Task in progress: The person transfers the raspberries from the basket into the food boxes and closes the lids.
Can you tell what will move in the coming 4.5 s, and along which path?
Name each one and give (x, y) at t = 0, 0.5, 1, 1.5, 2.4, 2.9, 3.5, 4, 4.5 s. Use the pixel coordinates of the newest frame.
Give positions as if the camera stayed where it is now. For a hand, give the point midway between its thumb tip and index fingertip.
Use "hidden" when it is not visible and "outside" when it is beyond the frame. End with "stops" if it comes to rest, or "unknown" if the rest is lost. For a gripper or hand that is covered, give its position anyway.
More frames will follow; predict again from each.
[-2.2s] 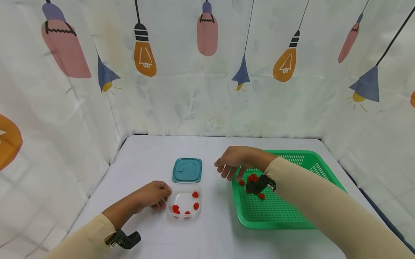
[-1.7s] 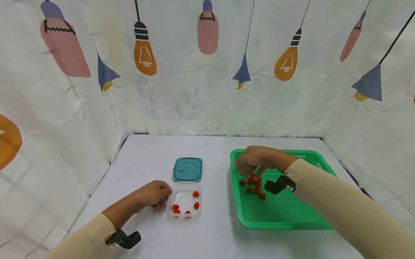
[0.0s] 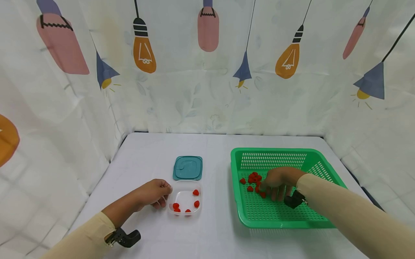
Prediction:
red raspberry: (263, 194) (263, 195) (262, 187) (261, 179) (255, 165) (253, 158) (248, 151) (242, 149) (230, 151)
right hand: (259, 194) (259, 196) (258, 195) (256, 184) (250, 167) (248, 159) (243, 153) (237, 151) (225, 152)

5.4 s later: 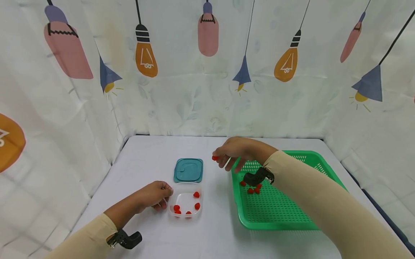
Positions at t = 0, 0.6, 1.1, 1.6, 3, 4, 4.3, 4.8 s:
red raspberry: (215, 158) (208, 165) (201, 172) (196, 177) (176, 203) stops
right hand: (209, 160) (201, 168) (193, 174) (189, 180) (217, 170) (244, 171) (249, 175) (254, 181)

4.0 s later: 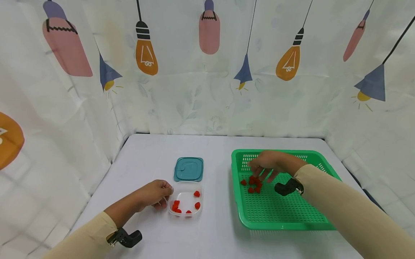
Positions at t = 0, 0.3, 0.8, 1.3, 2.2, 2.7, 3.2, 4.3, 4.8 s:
red raspberry: (259, 185) (259, 185) (259, 185) (259, 185) (259, 185) (260, 178) (257, 169) (246, 156) (240, 153)
right hand: (245, 170) (250, 174) (254, 181) (256, 185) (255, 188) (256, 181) (253, 171) (242, 158) (235, 156)

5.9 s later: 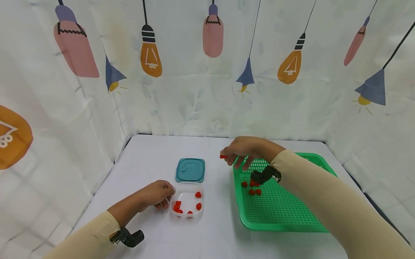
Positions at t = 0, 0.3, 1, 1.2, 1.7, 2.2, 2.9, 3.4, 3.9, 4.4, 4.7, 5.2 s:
red raspberry: (223, 156) (218, 157) (208, 163) (205, 165) (197, 177) (183, 194) stops
right hand: (217, 159) (212, 160) (201, 166) (198, 168) (194, 172) (202, 170) (219, 167) (234, 167) (243, 172) (249, 177) (253, 180) (258, 188)

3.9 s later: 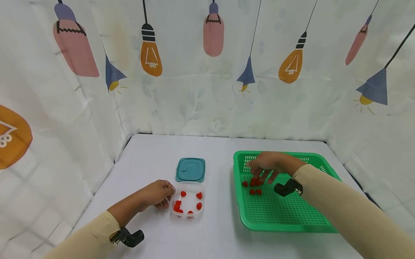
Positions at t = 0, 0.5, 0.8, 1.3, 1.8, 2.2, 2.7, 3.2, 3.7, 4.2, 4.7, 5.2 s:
red raspberry: (259, 192) (259, 192) (259, 192) (259, 192) (259, 192) (259, 192) (258, 191) (256, 178) (253, 165) (249, 157) (245, 154) (234, 153)
right hand: (244, 172) (250, 177) (253, 180) (258, 188) (257, 194) (254, 195) (254, 194) (252, 179) (248, 168) (245, 160) (239, 156) (228, 156)

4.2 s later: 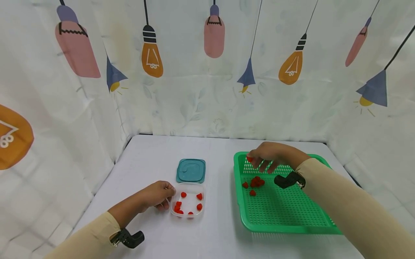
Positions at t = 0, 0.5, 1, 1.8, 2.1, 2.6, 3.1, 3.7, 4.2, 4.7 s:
red raspberry: (250, 158) (245, 155) (234, 154) (219, 158) (214, 159) (207, 164) (199, 172) (201, 199) (187, 209) (187, 209)
right hand: (245, 161) (239, 156) (229, 157) (213, 161) (207, 163) (200, 166) (193, 174) (193, 179) (212, 172) (225, 170)

